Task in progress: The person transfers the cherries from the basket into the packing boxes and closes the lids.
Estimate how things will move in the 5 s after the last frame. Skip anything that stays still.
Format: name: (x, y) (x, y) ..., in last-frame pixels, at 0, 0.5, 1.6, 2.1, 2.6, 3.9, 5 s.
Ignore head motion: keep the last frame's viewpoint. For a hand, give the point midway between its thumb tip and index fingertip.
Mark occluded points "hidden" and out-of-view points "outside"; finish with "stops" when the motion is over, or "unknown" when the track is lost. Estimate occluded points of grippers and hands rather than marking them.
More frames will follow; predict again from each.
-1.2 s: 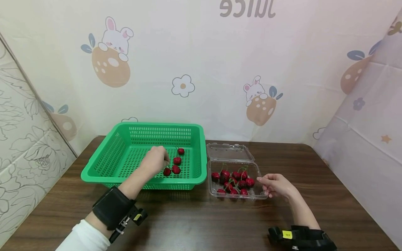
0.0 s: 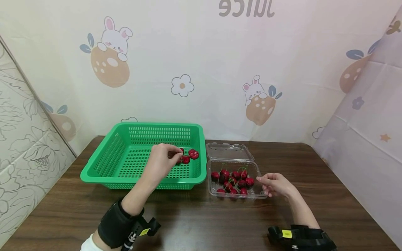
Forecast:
pair of red cherries: (190, 157) (207, 161) (226, 173) (225, 176) hidden hidden hidden
left hand: (188, 156) (207, 163) (229, 180) (228, 185) (228, 186) (228, 182) (210, 151)

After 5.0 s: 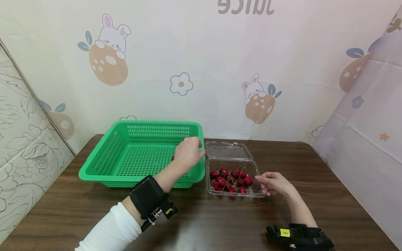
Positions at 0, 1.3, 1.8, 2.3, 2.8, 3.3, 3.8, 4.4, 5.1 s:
pair of red cherries: (173, 158) (173, 158) (173, 158) (177, 156) (177, 157) (178, 159) (180, 158) (191, 154) (207, 155)
left hand: (209, 150) (183, 141) (184, 148) (187, 151) (187, 151) (182, 147) (182, 145) (191, 144) (210, 143)

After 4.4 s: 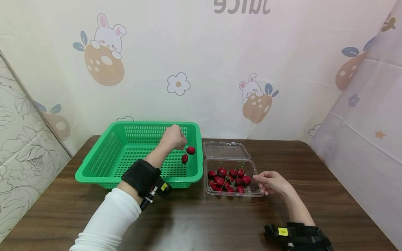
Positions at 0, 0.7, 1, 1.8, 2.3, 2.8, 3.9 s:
pair of red cherries: (188, 155) (204, 155) (218, 163) (235, 168) (236, 171) (236, 175) hidden
left hand: (188, 145) (207, 143) (221, 150) (239, 160) (239, 165) (240, 172) (241, 174)

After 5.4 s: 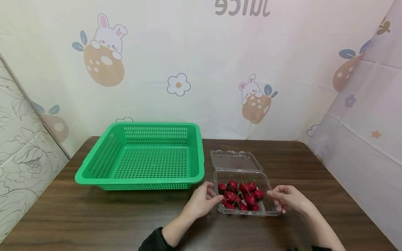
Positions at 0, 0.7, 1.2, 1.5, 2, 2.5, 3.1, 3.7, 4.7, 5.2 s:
clear plastic clamshell box: (243, 185) (245, 190) (246, 190) (246, 190) (246, 189) (245, 189) (246, 184) (248, 186) (250, 196) (250, 195)
left hand: (225, 193) (228, 195) (228, 196) (228, 195) (228, 195) (228, 195) (228, 195) (228, 196) (225, 191) (244, 181)
right hand: (277, 197) (282, 204) (282, 185) (276, 174) (268, 167) (268, 165) (274, 160) (282, 166) (289, 185) (288, 189)

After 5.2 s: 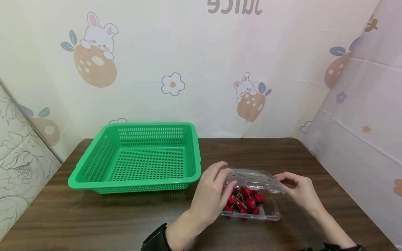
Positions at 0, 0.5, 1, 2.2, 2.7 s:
left hand: (241, 179) (244, 192) (240, 199) (235, 199) unknown
right hand: (283, 185) (283, 186) (291, 191) (278, 209) unknown

